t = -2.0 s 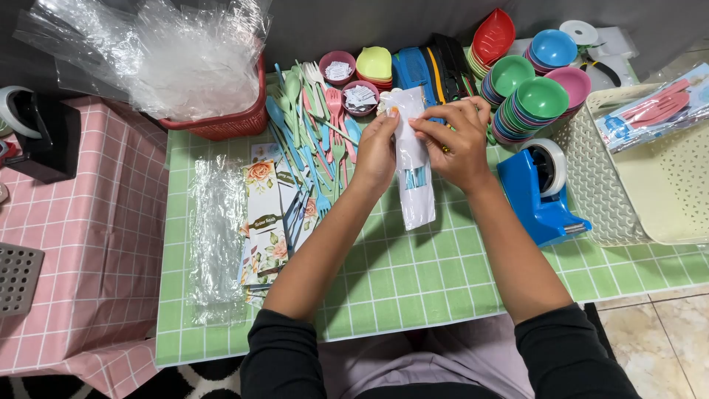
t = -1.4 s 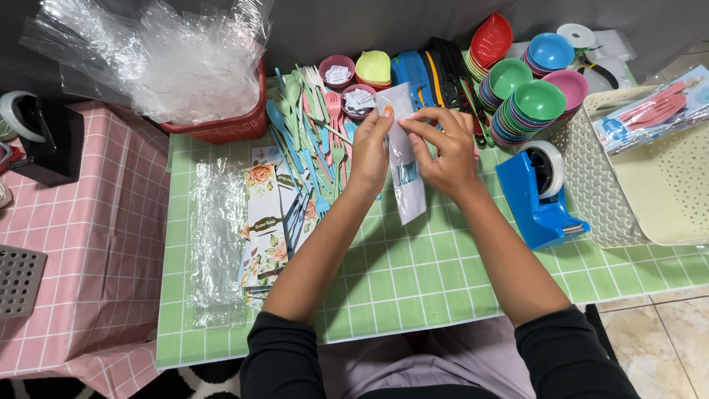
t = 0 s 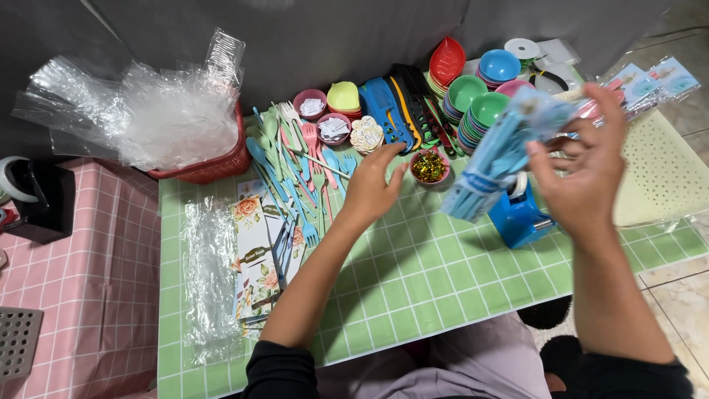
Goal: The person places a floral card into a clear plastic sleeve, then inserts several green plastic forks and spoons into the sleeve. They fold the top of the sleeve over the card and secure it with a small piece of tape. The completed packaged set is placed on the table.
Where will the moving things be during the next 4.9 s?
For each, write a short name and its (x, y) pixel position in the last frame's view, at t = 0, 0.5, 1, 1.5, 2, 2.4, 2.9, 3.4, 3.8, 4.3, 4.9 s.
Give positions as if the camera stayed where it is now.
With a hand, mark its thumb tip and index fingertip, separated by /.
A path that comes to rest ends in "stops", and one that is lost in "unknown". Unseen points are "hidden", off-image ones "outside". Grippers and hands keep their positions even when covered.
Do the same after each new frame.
packaged blue cutlery set: (504, 153) (639, 92) (613, 101) (599, 109) stops
floral card: (254, 252) (254, 252) (254, 252) (254, 252) (256, 248) (370, 239) (389, 236) (388, 241) (400, 222) (400, 220) (407, 207)
clear plastic sleeve: hidden hidden hidden hidden hidden hidden (212, 269) (207, 264) (292, 141) (208, 251) (259, 239)
left hand: (405, 165)/(405, 145) (424, 199)/(416, 158) (424, 196)/(403, 156) (408, 244)/(381, 214) (281, 284)/(260, 254) (367, 296)/(367, 268) (231, 280)/(189, 270) (211, 292)/(195, 282) (283, 227)/(291, 189) (187, 307)/(187, 277) (252, 248)/(267, 214)
right hand: (533, 145)/(586, 88) (705, 65)/(702, 67) (628, 102)/(648, 74) (424, 233)/(417, 217) (395, 236)/(394, 221) (384, 255)/(370, 254) (370, 240)/(382, 252) (375, 245)/(381, 251) (388, 228)/(406, 166) (393, 224)/(405, 157) (396, 206)/(388, 197)

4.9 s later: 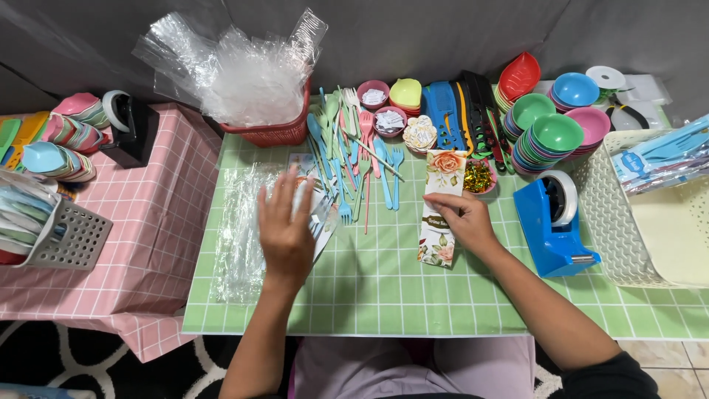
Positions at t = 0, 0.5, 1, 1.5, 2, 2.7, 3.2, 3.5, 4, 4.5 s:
floral card: (441, 208) (430, 222) (433, 203) (484, 180) (513, 169) (533, 165) (440, 208) (462, 184) (495, 162) (506, 109)
clear plastic sleeve: (299, 199) (387, 198) (420, 212) (456, 206) (445, 228) (483, 169) (409, 236) (411, 241) (398, 241) (398, 248)
left hand: (292, 207)/(312, 179) (377, 206)/(380, 184) (416, 219)/(415, 193) (415, 217)/(422, 196) (417, 248)/(427, 246) (412, 216)/(418, 200) (421, 216)/(412, 210) (395, 200)/(405, 185) (387, 189)/(359, 155) (390, 192)/(363, 161)
right hand: (430, 204)/(424, 194) (446, 209)/(415, 210) (461, 211)/(423, 192) (489, 168)/(482, 168) (522, 159)/(515, 159) (545, 152)/(530, 152) (430, 204)/(427, 200) (448, 195)/(453, 170) (468, 182)/(555, 128) (456, 136)/(475, 117)

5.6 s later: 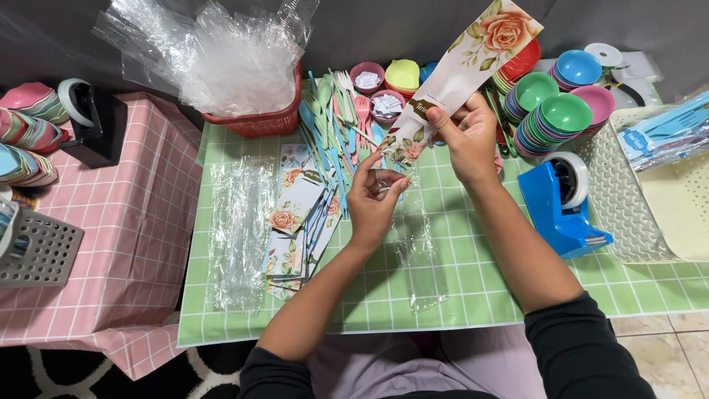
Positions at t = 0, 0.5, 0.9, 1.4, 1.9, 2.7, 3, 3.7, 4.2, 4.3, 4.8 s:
floral card: (456, 81) (443, 89) (432, 95) (410, 112) (408, 127) (405, 152) (398, 173) (399, 177) (344, 129) (336, 125) (329, 141)
clear plastic sleeve: (414, 239) (406, 235) (395, 233) (397, 233) (396, 231) (398, 203) (395, 199) (395, 198) (354, 156) (345, 152) (335, 164)
left hand: (405, 181)/(380, 153) (398, 177)/(376, 153) (388, 174)/(381, 160) (395, 176)/(372, 146) (395, 180)/(380, 151) (396, 172)/(378, 141) (394, 173)/(377, 146) (399, 176)/(382, 147) (362, 155)/(350, 139) (351, 159)/(333, 130) (340, 176)/(317, 140)
right hand: (431, 104)/(443, 99) (420, 113)/(432, 107) (413, 117)/(422, 111) (402, 133)/(406, 126) (403, 157)/(407, 143) (408, 130)/(408, 125) (404, 140)/(404, 108) (413, 133)/(409, 109) (440, 105)/(437, 91) (422, 117)/(418, 106) (363, 165)/(358, 158)

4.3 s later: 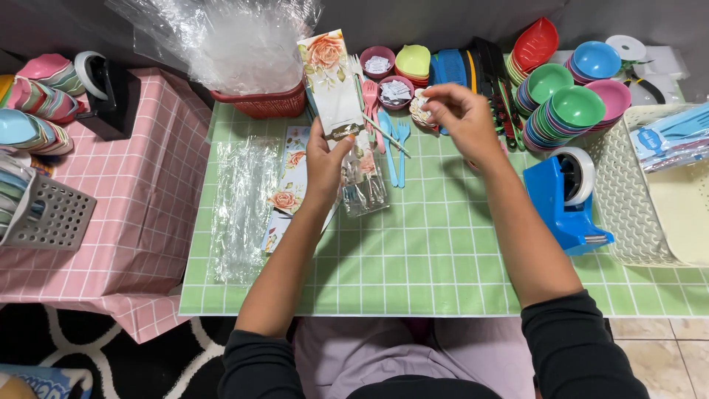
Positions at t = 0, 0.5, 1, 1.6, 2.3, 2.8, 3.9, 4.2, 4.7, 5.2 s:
floral card: (339, 107) (332, 124) (300, 112) (350, 132) (398, 159) (407, 165) (399, 157) (393, 153) (398, 152) (390, 149)
clear plastic sleeve: (347, 135) (338, 147) (311, 137) (353, 158) (393, 179) (400, 184) (394, 177) (390, 173) (395, 174) (389, 170)
green plastic fork: hidden hidden (375, 153) (431, 125) (478, 56) (481, 58) (436, 88) (413, 110) (410, 125) (399, 141)
pale green chopsticks: (387, 136) (387, 136) (364, 115) (398, 114) (412, 126) stops
left hand: (353, 142)/(337, 112) (341, 160)/(321, 122) (316, 146)/(285, 114) (355, 159)/(328, 123) (396, 189)/(377, 142) (399, 198)/(389, 150) (393, 192)/(378, 146) (392, 187)/(369, 140) (387, 196)/(393, 150) (382, 185)/(369, 135)
right hand: (426, 103)/(422, 91) (366, 150)/(362, 142) (370, 153)/(373, 147) (422, 135)/(408, 119) (486, 38)/outside (489, 40)/(524, 6) (438, 74)/(460, 25) (418, 88)/(423, 55) (420, 80)/(416, 66) (410, 99)/(403, 91)

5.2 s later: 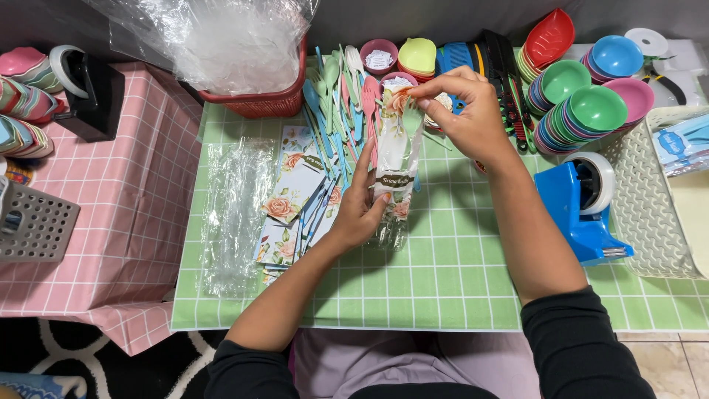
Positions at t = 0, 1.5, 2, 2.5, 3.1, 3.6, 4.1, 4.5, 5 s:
floral card: (397, 157) (275, 118) (274, 120) (265, 119) (271, 112) (313, 116) (402, 159) (412, 163) (408, 160)
clear plastic sleeve: (394, 180) (294, 143) (293, 143) (283, 140) (288, 136) (325, 143) (399, 180) stops
green plastic fork: (407, 150) (276, 117) (276, 119) (266, 118) (274, 112) (314, 115) (405, 155) (417, 161) (413, 158)
green plastic spoon: hidden (338, 91) (338, 91) (338, 91) (341, 84) (376, 50) (508, 27) (495, 37) (418, 96)
left hand: (387, 195)/(373, 142) (307, 160)/(234, 135) (306, 160)/(235, 134) (294, 154)/(230, 128) (297, 157)/(243, 122) (332, 161)/(286, 122) (397, 196)/(371, 149) (402, 202)/(385, 155) (400, 200)/(382, 155)

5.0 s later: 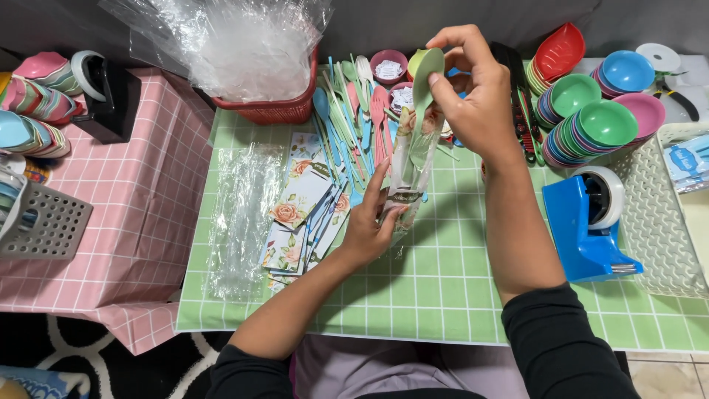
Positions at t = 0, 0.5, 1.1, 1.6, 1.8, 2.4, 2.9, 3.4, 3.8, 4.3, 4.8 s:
floral card: (410, 171) (405, 169) (405, 163) (411, 158) (409, 159) (404, 158) (400, 158) (401, 158) (399, 157) (396, 155) (347, 139)
clear plastic sleeve: (405, 192) (402, 190) (400, 185) (405, 179) (404, 181) (399, 179) (396, 180) (398, 179) (397, 180) (392, 178) (353, 162)
green plastic spoon: (420, 109) (407, 135) (411, 130) (422, 123) (418, 128) (411, 137) (402, 153) (404, 155) (401, 163) (395, 168) (352, 151)
pale green chopsticks: (441, 149) (441, 149) (441, 149) (441, 149) (441, 149) (441, 149) (441, 149) (441, 149) (441, 149) (441, 149) (413, 128)
left hand: (401, 209)/(384, 165) (400, 205)/(378, 161) (395, 199)/(371, 156) (398, 202)/(394, 173) (394, 197)/(394, 173) (387, 189)/(390, 172) (381, 187)/(379, 165) (383, 189)/(382, 166) (393, 198)/(382, 167) (387, 193)/(377, 165) (357, 179)/(331, 158)
right hand: (435, 75)/(432, 51) (428, 83)/(423, 88) (430, 81)/(423, 81) (448, 67)/(438, 69) (441, 71)/(431, 73) (429, 84)/(419, 84) (404, 107)/(406, 98) (409, 94)/(409, 71) (400, 100)/(402, 76) (410, 86)/(414, 55) (415, 120)/(421, 127)

